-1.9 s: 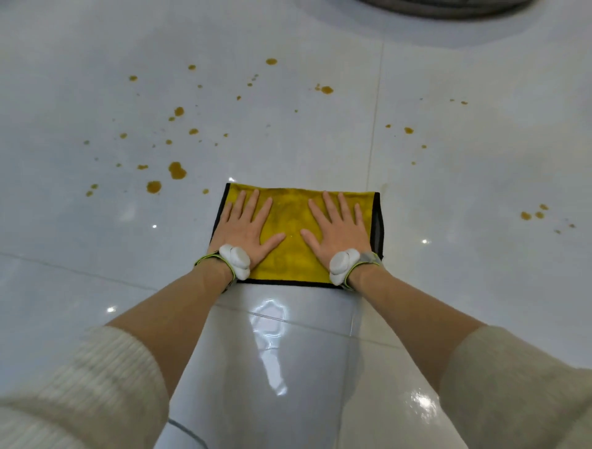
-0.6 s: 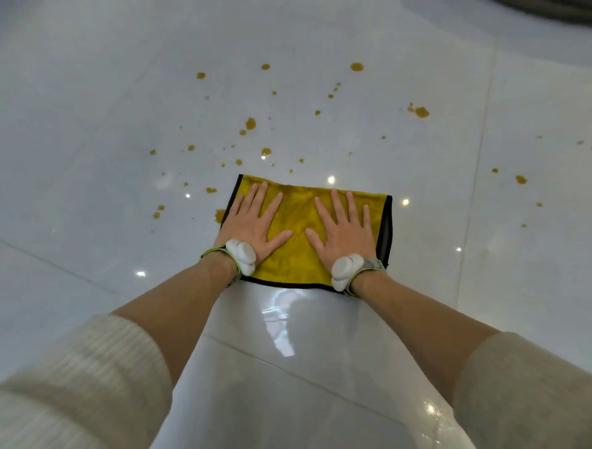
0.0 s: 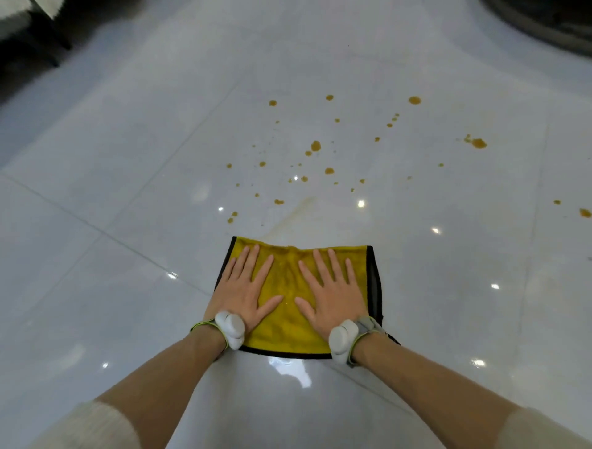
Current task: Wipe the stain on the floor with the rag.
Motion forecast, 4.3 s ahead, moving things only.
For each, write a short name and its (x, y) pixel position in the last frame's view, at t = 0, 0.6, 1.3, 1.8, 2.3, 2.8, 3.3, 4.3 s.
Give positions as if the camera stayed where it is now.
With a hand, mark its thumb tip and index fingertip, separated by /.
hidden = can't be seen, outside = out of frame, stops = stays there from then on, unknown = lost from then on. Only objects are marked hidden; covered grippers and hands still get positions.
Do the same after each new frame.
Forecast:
yellow rag with black trim: (294, 298) (289, 203) (245, 248) (270, 174) (253, 221) (304, 155) (310, 217) (321, 179)
left hand: (280, 293)/(267, 255) (276, 196)/(267, 169) (231, 233)/(222, 206) (263, 161)/(259, 138) (247, 207)/(242, 180) (300, 144)/(296, 121) (309, 206)/(301, 180) (314, 171)/(304, 146)
right hand: (296, 297)/(305, 265) (296, 201)/(308, 176) (245, 247)/(253, 220) (271, 174)/(284, 152) (255, 225)/(268, 201) (307, 156)/(320, 137) (318, 219)/(331, 197) (325, 180)/(335, 159)

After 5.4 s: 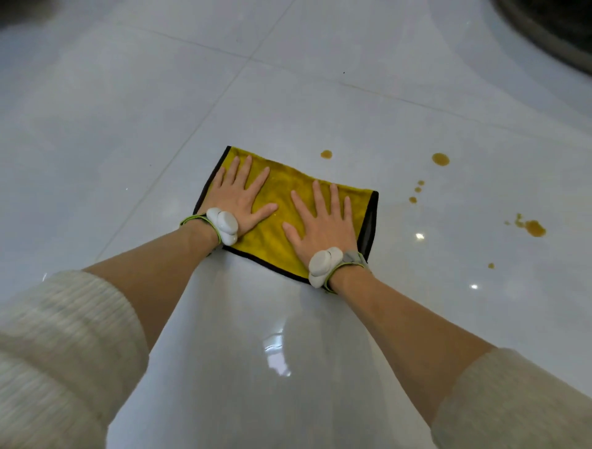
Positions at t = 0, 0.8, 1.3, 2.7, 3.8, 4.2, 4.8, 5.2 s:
yellow rag with black trim: (285, 218) (336, 173) (334, 256) (431, 325) (471, 225) (474, 361) outside outside
left hand: (275, 203)/(265, 167) (330, 159)/(320, 128) (331, 241)/(317, 201) (431, 312)/(408, 258) (474, 219)/(455, 179) (480, 352)/(457, 288) outside outside
right hand: (285, 223)/(296, 192) (337, 172)/(352, 148) (340, 264)/(355, 231) (448, 332)/(458, 291) (490, 231)/(502, 202) (494, 375)/(512, 333) outside outside

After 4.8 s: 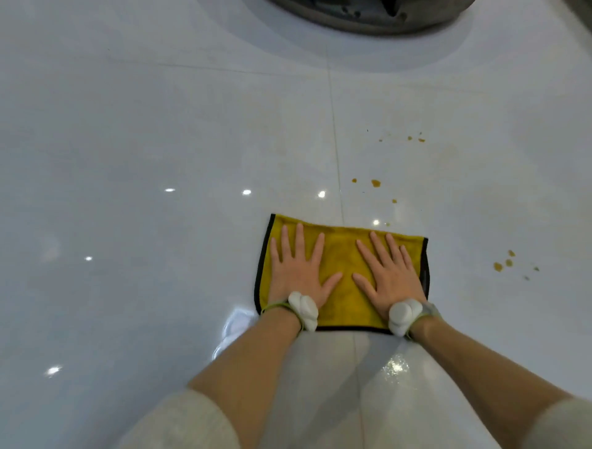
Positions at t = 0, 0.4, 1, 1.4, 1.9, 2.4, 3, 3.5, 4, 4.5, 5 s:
yellow rag with black trim: (341, 276) (357, 189) (370, 254) (421, 347) (439, 261) (441, 292) (408, 194) (397, 141) (404, 214) (476, 331) (517, 253)
left hand: (340, 270)/(317, 231) (357, 183)/(335, 155) (370, 250)/(346, 212) (424, 344)/(395, 292) (444, 259)/(417, 221) (443, 287)/(412, 246) (406, 188)/(384, 159) (398, 137)/(380, 111) (403, 205)/(383, 174) (478, 326)/(455, 276) (524, 251)/(501, 212)
right hand: (355, 273)/(362, 239) (367, 183)/(368, 158) (384, 254)/(387, 222) (437, 348)/(439, 305) (455, 258)/(454, 227) (456, 289)/(453, 253) (422, 188)/(420, 164) (409, 134)/(410, 115) (422, 212)/(422, 189) (496, 335)/(498, 299) (538, 256)/(539, 230)

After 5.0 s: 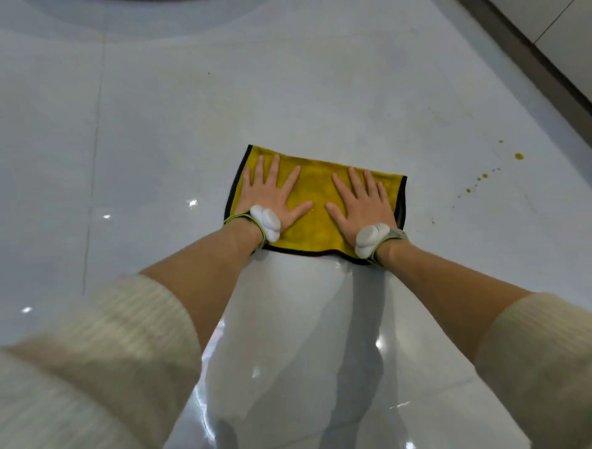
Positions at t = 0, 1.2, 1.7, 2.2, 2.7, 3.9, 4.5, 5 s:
yellow rag with black trim: (314, 206) (387, 273) (406, 206) (429, 263) (461, 293) (503, 189) (472, 164) (408, 237)
left hand: (310, 201)/(294, 164) (388, 271)/(368, 223) (408, 200)/(378, 166) (434, 262)/(407, 217) (468, 294)/(441, 241) (517, 188)/(492, 153) (481, 161)/(450, 132) (412, 229)/(377, 192)
right hand: (329, 203)/(338, 175) (406, 271)/(413, 236) (421, 204)/(420, 174) (448, 265)/(451, 232) (481, 294)/(486, 259) (519, 182)/(528, 162) (485, 160)/(491, 141) (422, 233)/(424, 201)

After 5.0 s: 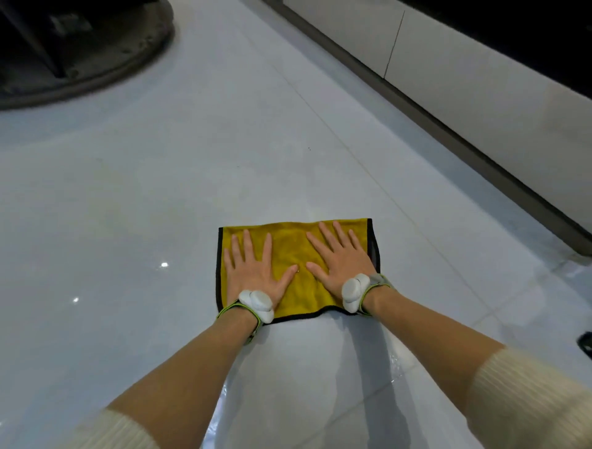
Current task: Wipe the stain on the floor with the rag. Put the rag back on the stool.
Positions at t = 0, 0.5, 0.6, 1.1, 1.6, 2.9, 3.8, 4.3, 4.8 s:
yellow rag with black trim: (299, 269) (270, 240) (260, 221) (249, 247) (253, 327) (183, 233) (175, 218) (120, 198) hidden
left hand: (294, 263)/(266, 234) (264, 236)/(238, 209) (253, 221)/(227, 196) (239, 248)/(211, 221) (216, 309)/(188, 280) (171, 171)/(157, 170) (161, 164)/(157, 155) (99, 155)/(88, 143) unknown
right hand: (308, 264)/(310, 232) (279, 233)/(283, 205) (267, 217)/(270, 191) (258, 243)/(259, 213) (273, 309)/(268, 276) (193, 153)/(191, 156) (231, 154)/(218, 133) (200, 202)/(195, 174) unknown

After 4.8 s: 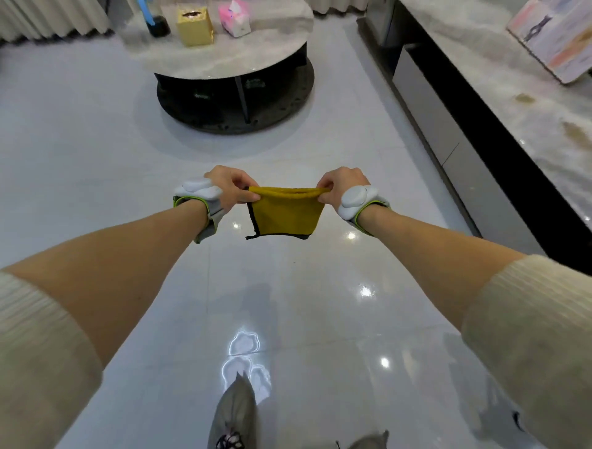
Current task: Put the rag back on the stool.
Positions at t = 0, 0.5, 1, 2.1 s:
yellow rag with black trim: (287, 211) (265, 260) hidden hidden
left hand: (258, 199)/(258, 192) (135, 200)/(97, 166) unknown
right hand: (323, 195)/(316, 192) (445, 174)/(403, 172) unknown

